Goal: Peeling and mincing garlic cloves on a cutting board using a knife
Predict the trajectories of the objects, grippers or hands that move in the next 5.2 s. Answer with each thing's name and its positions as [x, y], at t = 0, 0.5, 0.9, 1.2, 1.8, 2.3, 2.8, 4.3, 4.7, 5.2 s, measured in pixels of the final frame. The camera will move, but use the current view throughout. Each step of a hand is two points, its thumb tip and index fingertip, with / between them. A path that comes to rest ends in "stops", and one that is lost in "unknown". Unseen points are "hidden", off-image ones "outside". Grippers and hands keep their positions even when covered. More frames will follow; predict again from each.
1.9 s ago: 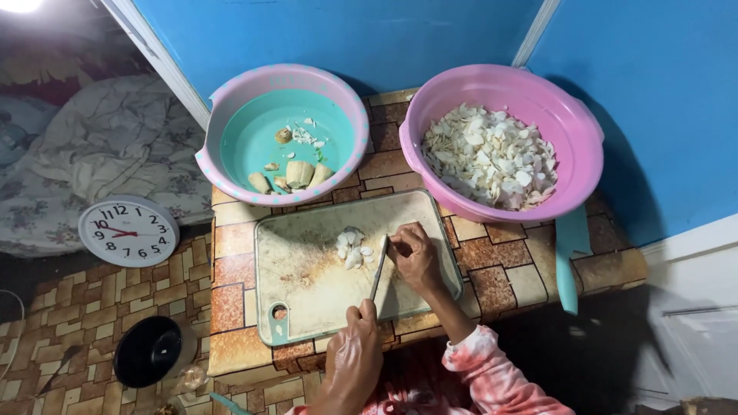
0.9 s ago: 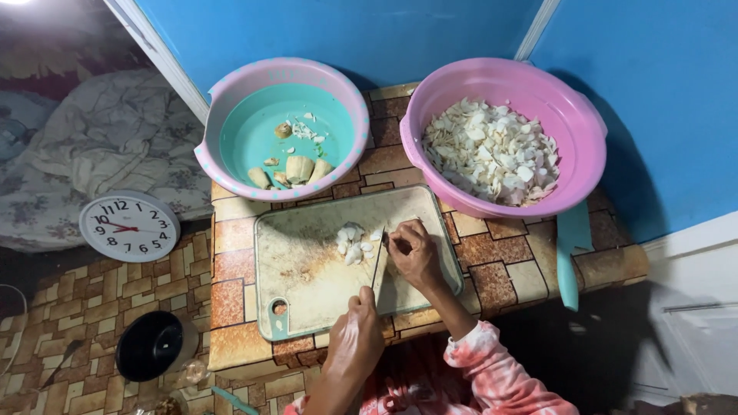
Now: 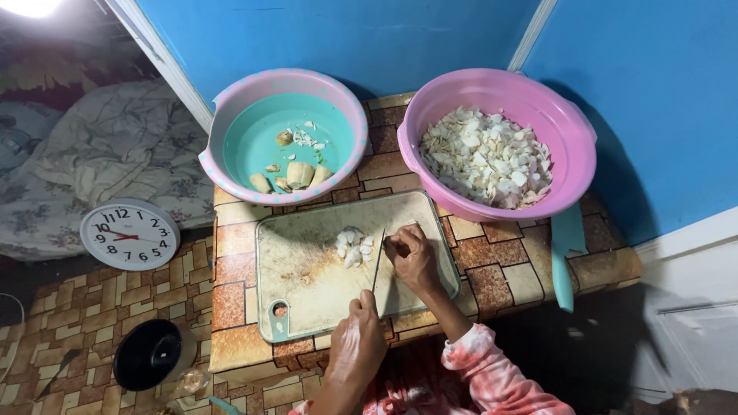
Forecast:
long kitchen knife: [377, 265] [381, 249] [374, 249] [377, 262] [381, 245] [371, 255] [377, 260] [382, 247] [372, 249] [380, 262]
left hand: [361, 324]/[370, 308] [363, 309]/[376, 291] [362, 309]/[366, 289] [363, 319]/[369, 307] [365, 305]/[371, 286] [360, 317]/[364, 296] [360, 314]/[368, 306] [367, 307]/[374, 289] [361, 310]/[366, 288] [372, 319]/[374, 303]

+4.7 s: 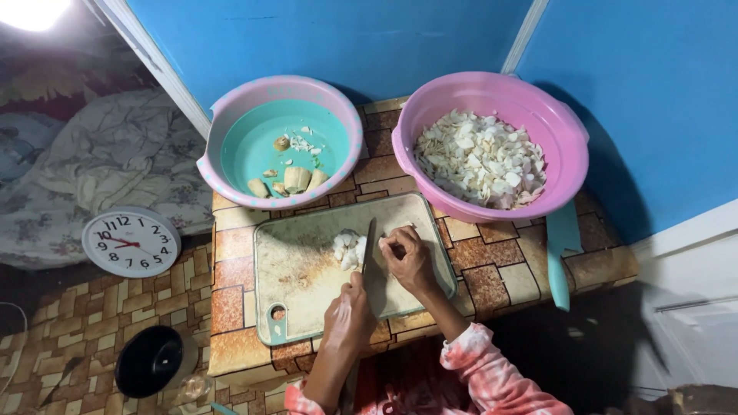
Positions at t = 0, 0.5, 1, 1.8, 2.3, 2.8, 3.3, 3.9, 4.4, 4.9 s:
long kitchen knife: [368, 250] [376, 263] [380, 244] [376, 264] [379, 241] [373, 264] [376, 255] [374, 267] [379, 263] [372, 260]
left hand: [357, 311]/[362, 289] [368, 319]/[370, 304] [368, 299]/[373, 282] [354, 326]/[367, 309] [363, 297]/[366, 274] [364, 325]/[364, 310] [365, 311]/[364, 293] [366, 327]/[370, 311] [378, 323]/[373, 298] [372, 323]/[370, 304]

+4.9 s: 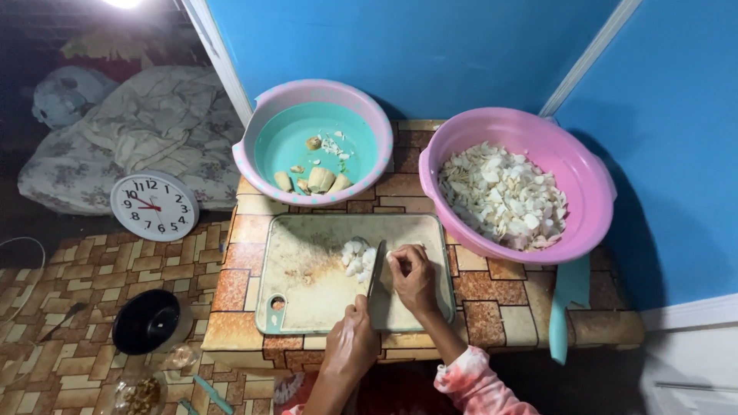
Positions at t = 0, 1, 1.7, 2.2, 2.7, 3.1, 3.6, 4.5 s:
long kitchen knife: [376, 271] [385, 268] [362, 275] [348, 299] [309, 283] [308, 271] stops
handful of garlic slices: [357, 258] [357, 258] [357, 258] [354, 253] [354, 258] [353, 252] [346, 254] [494, 178]
left hand: [364, 332]/[366, 313] [368, 330]/[374, 305] [340, 333]/[344, 319] [318, 360]/[326, 339] [312, 304]/[317, 296] [310, 292]/[312, 284] stops
right hand: [392, 256]/[394, 260] [397, 259]/[397, 259] [396, 278]/[377, 270] [372, 263]/[360, 256] [343, 280]/[345, 232] [344, 272]/[339, 248] [355, 254]/[347, 259] [483, 183]/[484, 174]

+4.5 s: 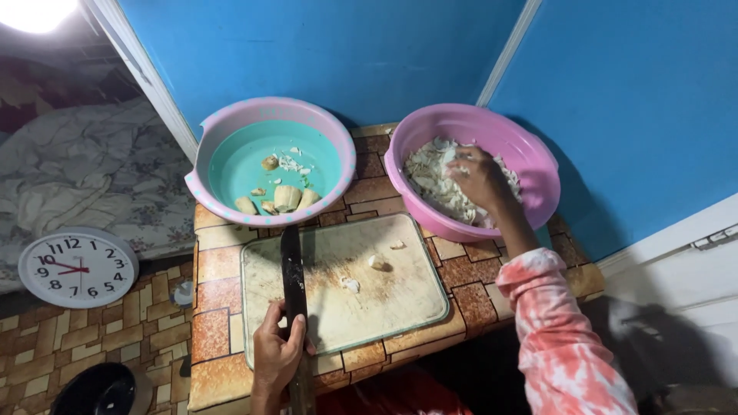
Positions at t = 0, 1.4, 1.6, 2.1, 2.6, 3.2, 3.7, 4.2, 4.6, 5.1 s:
long kitchen knife: [295, 294] [295, 297] [296, 296] [295, 295] [296, 295] [295, 293] [294, 284] [292, 280] stops
few garlic slices: [349, 284] [349, 286] [354, 289] [465, 170] hidden hidden hidden hidden hidden hidden
right hand: [451, 174]/[449, 166] [354, 297]/[344, 288] [357, 294]/[355, 294] [471, 169]/[465, 164] [426, 225]/[422, 234] [363, 300]/[361, 299] [452, 190]/[444, 181] [453, 212]/[437, 182] [479, 211]/[476, 150] [445, 196]/[420, 170]

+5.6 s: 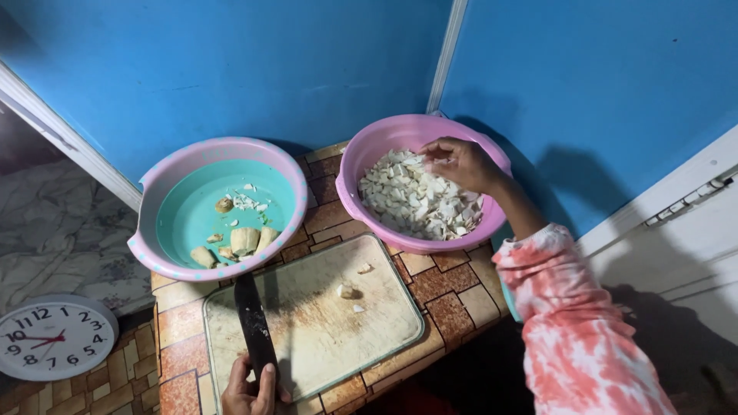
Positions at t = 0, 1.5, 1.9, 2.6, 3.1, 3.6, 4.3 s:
long kitchen knife: [257, 338] [257, 350] [258, 346] [257, 345] [257, 350] [258, 351] [326, 362]
single white garlic slice: [357, 309] [357, 309] [359, 314] [422, 212] hidden hidden hidden
small garlic sliver: [364, 269] [364, 269] [364, 269] [364, 269] [359, 269] [371, 295] [363, 309]
left hand: [270, 363]/[268, 360] [268, 369]/[266, 359] [268, 368]/[266, 362] [268, 367]/[266, 363] [268, 369]/[266, 361] [268, 371]/[266, 362] outside/[335, 409]
right hand: [430, 175]/[421, 155] [367, 291]/[361, 277] [355, 315]/[360, 309] [418, 220]/[420, 209] [366, 278]/[355, 268] [370, 298]/[370, 293] [366, 312]/[366, 309]

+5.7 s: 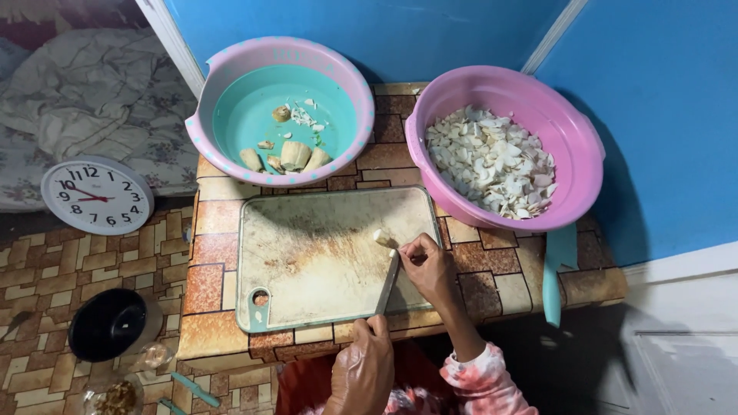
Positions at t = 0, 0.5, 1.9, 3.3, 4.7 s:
left hand: [373, 340]/[370, 332] [377, 326]/[373, 314] [363, 329]/[371, 315] [362, 339]/[371, 330] [370, 352]/[369, 308]
right hand: [399, 252]/[411, 258] [405, 256]/[411, 256] [404, 256]/[416, 259] [402, 257]/[415, 262] [405, 294]/[384, 288]

